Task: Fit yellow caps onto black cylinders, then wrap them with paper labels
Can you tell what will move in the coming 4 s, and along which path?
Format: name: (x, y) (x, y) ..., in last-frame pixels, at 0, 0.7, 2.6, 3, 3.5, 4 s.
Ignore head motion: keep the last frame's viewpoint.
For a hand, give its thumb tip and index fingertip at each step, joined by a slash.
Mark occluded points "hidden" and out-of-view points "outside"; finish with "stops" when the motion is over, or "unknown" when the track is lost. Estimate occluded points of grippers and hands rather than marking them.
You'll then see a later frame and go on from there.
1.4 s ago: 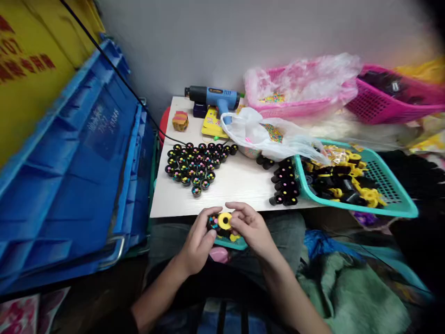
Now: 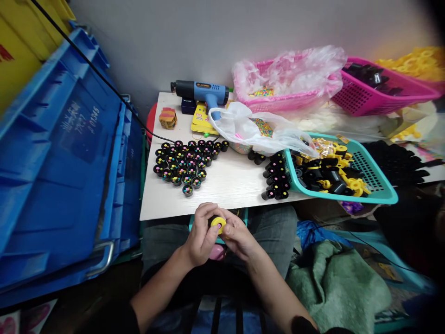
black candy-filled cylinder: (215, 224) (223, 228) hidden hidden hidden hidden
yellow cap with tab: (218, 225) (230, 229) hidden hidden hidden hidden
black candy-filled cylinder: (168, 175) (168, 175) (168, 175) (165, 175) (159, 188) (203, 219)
yellow cap with tab: hidden hidden (359, 190) (329, 190) (259, 204) (208, 216)
left hand: (215, 226)/(217, 206) (234, 239)/(228, 212) (160, 177)/(161, 174) (165, 180)/(165, 170) (164, 195)/(167, 181) (205, 225)/(211, 206)
right hand: (221, 228)/(210, 217) (233, 222)/(213, 217) (356, 183)/(354, 193) (331, 190)/(328, 192) (262, 204)/(261, 198) (211, 212)/(215, 202)

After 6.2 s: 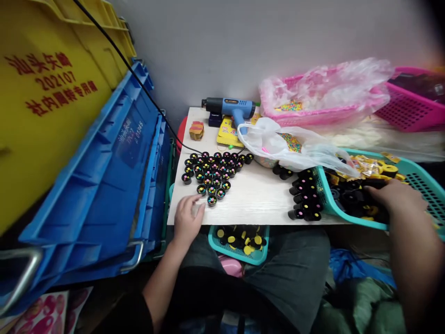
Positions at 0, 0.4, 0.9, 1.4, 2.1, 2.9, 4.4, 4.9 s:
black candy-filled cylinder: (202, 189) (189, 193) (193, 195) (193, 199) (241, 238) (244, 236) (244, 257) hidden
yellow cap with tab: hidden hidden hidden hidden (352, 186) (248, 233) (248, 259) hidden
yellow cap with tab: hidden hidden hidden hidden (240, 193) (240, 193) (240, 193) (248, 205)
left hand: (203, 206)/(203, 199) (194, 198)/(189, 189) (196, 201)/(191, 192) (195, 206)/(189, 195) (237, 242)/(247, 234) (248, 239)/(252, 227) (249, 258)/(255, 261) (213, 208)/(204, 199)
right hand: (369, 187)/(392, 188) (376, 185)/(384, 190) (397, 191)/(411, 198) (407, 193)/(413, 205) (363, 190)/(369, 193) (255, 237)/(258, 240) (245, 198)/(244, 194) (251, 201)/(249, 201)

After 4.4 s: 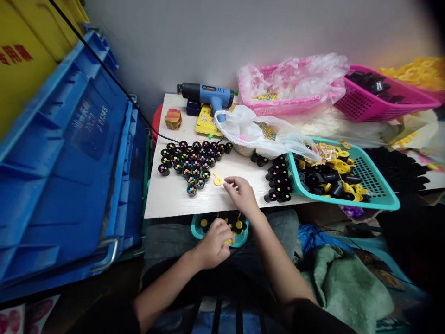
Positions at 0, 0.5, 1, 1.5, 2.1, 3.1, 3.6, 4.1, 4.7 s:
black candy-filled cylinder: (191, 190) (191, 190) (201, 200) (213, 217) (218, 225) hidden hidden hidden hidden
yellow cap with tab: (218, 181) (227, 191) (225, 205) (220, 213) (224, 223) hidden hidden hidden hidden
black candy-filled cylinder: (192, 181) (192, 181) (192, 181) (192, 181) (192, 181) (192, 181) (192, 181) (190, 181) (213, 218)
yellow cap with tab: hidden hidden hidden hidden hidden hidden hidden (363, 187) (224, 224)
left hand: (229, 241)/(234, 243) (193, 198)/(184, 190) (203, 204)/(199, 194) (217, 223)/(219, 209) (222, 231)/(228, 214) (224, 235)/(229, 239) (210, 215)/(211, 221) (191, 185)/(186, 179) (215, 223)/(218, 210)
right hand: (225, 185)/(223, 182) (231, 188)/(229, 188) (227, 205)/(227, 206) (222, 213)/(227, 206) (223, 221)/(212, 217) unknown

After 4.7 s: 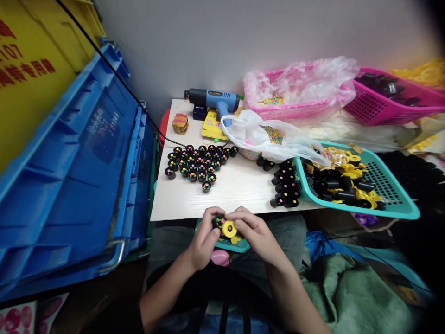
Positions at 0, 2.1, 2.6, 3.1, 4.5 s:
black candy-filled cylinder: (218, 223) (229, 236) hidden hidden hidden
yellow cap with tab: (229, 228) (234, 238) hidden hidden hidden
black candy-filled cylinder: (207, 186) (207, 186) (207, 186) (213, 197) (224, 227)
yellow cap with tab: hidden hidden hidden (287, 193) (228, 226)
left hand: (220, 227)/(223, 214) (234, 235)/(237, 244) (221, 221)/(224, 223) (216, 201)/(213, 194) (227, 235)/(224, 209)
right hand: (232, 221)/(226, 219) (323, 194)/(316, 194) (343, 168)/(354, 178) (294, 194)/(292, 214) (245, 216)/(224, 222)

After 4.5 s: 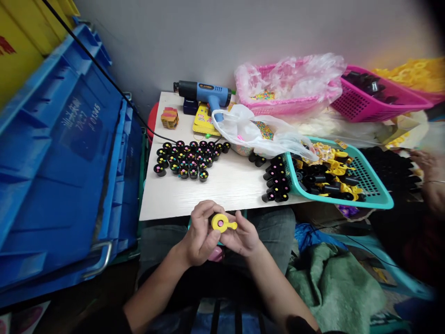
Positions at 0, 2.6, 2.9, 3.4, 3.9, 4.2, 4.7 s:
black candy-filled cylinder: (184, 173) (183, 171) (183, 175) (186, 203) (210, 225) (217, 224) (220, 224)
yellow cap with tab: hidden (353, 195) (288, 213) (226, 231) (237, 224) (235, 223) (224, 221)
left hand: (219, 231)/(216, 205) (187, 175)/(180, 168) (186, 177)/(181, 170) (190, 209)/(186, 196) (212, 233)/(217, 216) (218, 231)/(223, 210) (225, 230)/(229, 207)
right hand: (238, 211)/(216, 219) (349, 186)/(352, 195) (268, 204)/(273, 210) (225, 232)/(228, 231) (230, 224)/(234, 231) (247, 217)/(237, 221) (229, 221)/(232, 213)

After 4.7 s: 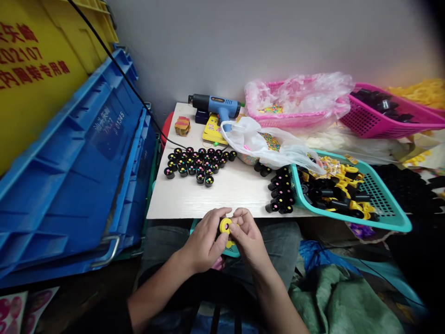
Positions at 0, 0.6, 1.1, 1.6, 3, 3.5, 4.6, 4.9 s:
black candy-filled cylinder: (221, 227) (224, 231) (232, 235) (236, 234) hidden hidden hidden hidden
yellow cap with tab: (225, 225) (228, 232) (239, 238) (242, 236) hidden hidden hidden hidden
black candy-filled cylinder: (200, 178) (200, 178) (200, 178) (200, 178) (200, 178) (196, 189) (225, 223) (225, 228)
yellow cap with tab: hidden hidden hidden hidden hidden (344, 182) (229, 220) (230, 227)
left hand: (226, 234)/(231, 212) (227, 240)/(235, 218) (234, 247)/(236, 211) (237, 243)/(247, 223) (199, 185)/(197, 175) (198, 195)/(196, 186) (228, 229)/(236, 218) (228, 234)/(234, 211)
right hand: (230, 226)/(234, 218) (235, 226)/(217, 220) (255, 223)/(221, 224) (244, 239)/(222, 221) (342, 181)/(344, 188) (341, 176)/(351, 185) (232, 216)/(240, 208) (240, 220)/(229, 210)

